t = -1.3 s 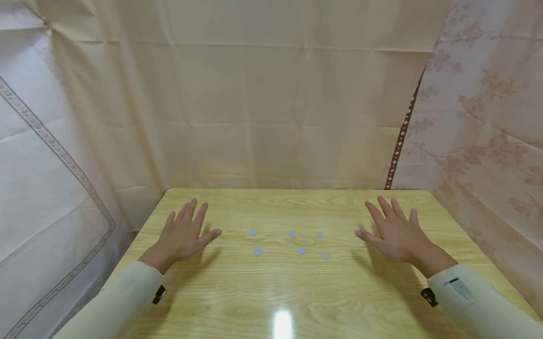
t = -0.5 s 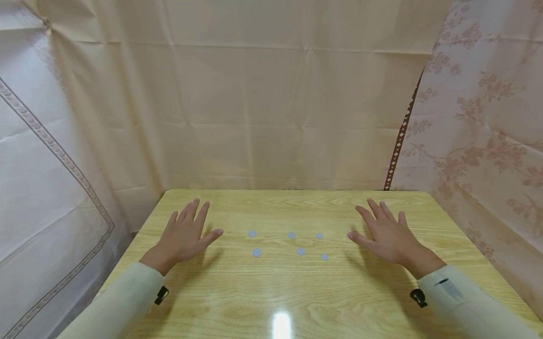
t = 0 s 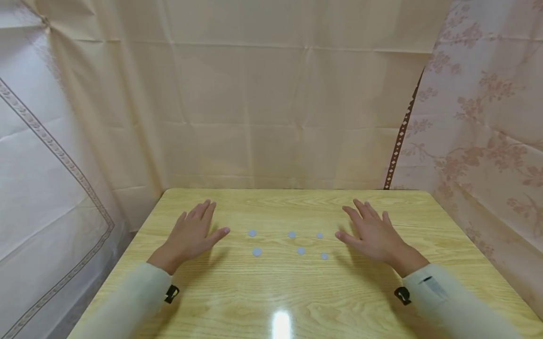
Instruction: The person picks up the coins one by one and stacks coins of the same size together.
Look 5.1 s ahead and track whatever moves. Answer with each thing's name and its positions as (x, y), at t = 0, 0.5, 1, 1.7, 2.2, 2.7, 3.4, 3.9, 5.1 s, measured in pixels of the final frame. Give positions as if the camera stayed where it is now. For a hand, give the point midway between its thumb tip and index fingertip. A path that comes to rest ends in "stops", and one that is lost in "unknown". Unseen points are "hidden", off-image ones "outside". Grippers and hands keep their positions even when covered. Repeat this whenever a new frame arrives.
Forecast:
left hand: (221, 216) (231, 216) (238, 212) (250, 212) (250, 222) (251, 235) (253, 243) (252, 249) (256, 253)
right hand: (340, 220) (329, 220) (316, 221) (301, 220) (287, 227) (271, 235) (268, 242) (267, 248) (268, 251)

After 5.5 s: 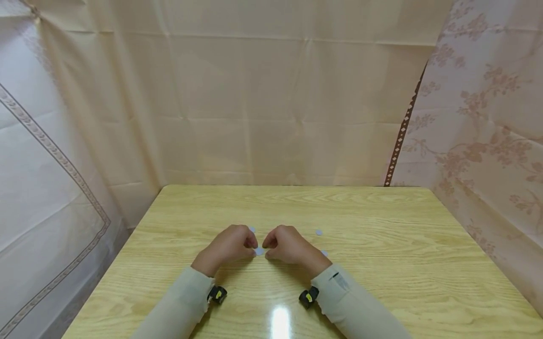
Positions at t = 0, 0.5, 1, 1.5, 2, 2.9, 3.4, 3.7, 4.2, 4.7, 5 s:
large silver coin: (259, 251) (262, 254) (263, 254) (262, 254) (263, 253) (266, 247) (273, 248) (276, 251) (282, 255) (286, 258) (286, 259)
left hand: (257, 252) (259, 253) (260, 254) (260, 255) (261, 253) (264, 249) (271, 250) (277, 254) (282, 256) stops
right hand: (266, 252) (265, 253) (265, 253) (265, 254) (265, 254) (267, 249) (272, 252) (276, 255) (283, 259) (287, 261) (287, 263)

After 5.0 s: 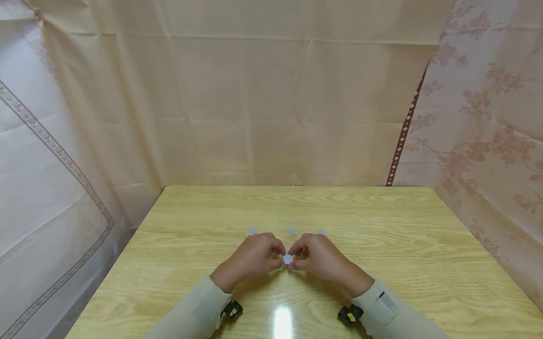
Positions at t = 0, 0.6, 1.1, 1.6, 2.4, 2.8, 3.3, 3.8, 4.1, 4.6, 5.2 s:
left hand: (285, 260) (286, 262) (285, 265) (284, 266) (282, 267) (282, 267) (282, 267) (278, 255) (272, 239) (262, 214) (259, 217)

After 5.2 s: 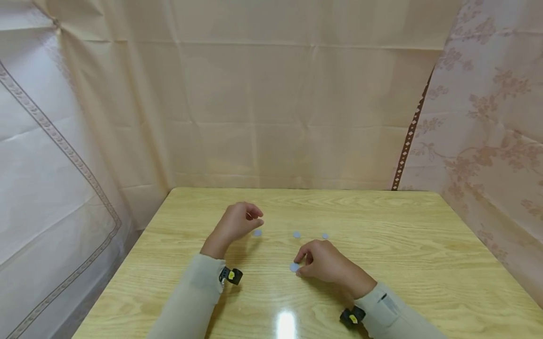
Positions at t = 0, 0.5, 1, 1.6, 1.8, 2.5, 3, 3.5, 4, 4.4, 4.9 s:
large silver coin: (258, 233) (258, 233) (258, 233) (258, 234) (258, 234) (259, 236) (261, 236) (265, 239) (266, 239) stops
left hand: (264, 219) (262, 226) (260, 231) (259, 235) (259, 235) (260, 238) (261, 238) (266, 239) (269, 239) stops

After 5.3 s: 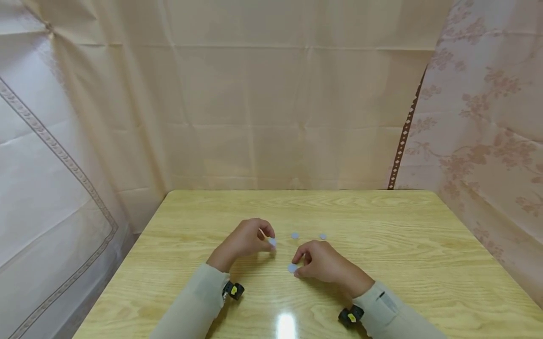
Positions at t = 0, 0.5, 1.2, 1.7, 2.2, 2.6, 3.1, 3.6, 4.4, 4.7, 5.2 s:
large silver coin: (272, 242) (278, 252) (283, 261) (286, 265) (288, 266) stops
left hand: (275, 245) (280, 255) (285, 263) (288, 268) (290, 269) (291, 269) (291, 269) (284, 270) (287, 270) (288, 269) (277, 267)

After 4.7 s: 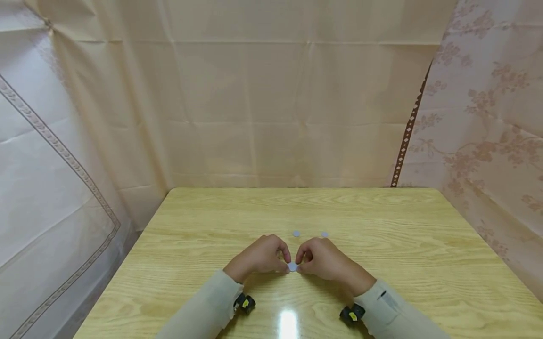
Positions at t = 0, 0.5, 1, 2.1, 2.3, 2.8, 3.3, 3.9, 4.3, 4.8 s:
large silver coin: (292, 266) (291, 268) (287, 267) (270, 263) (268, 262) stops
left hand: (289, 268) (278, 266) (271, 267) (267, 265) stops
right hand: (298, 267) (298, 268) (292, 267) (276, 264) (274, 263) (277, 263) (290, 251) (303, 240) (306, 245) (305, 249)

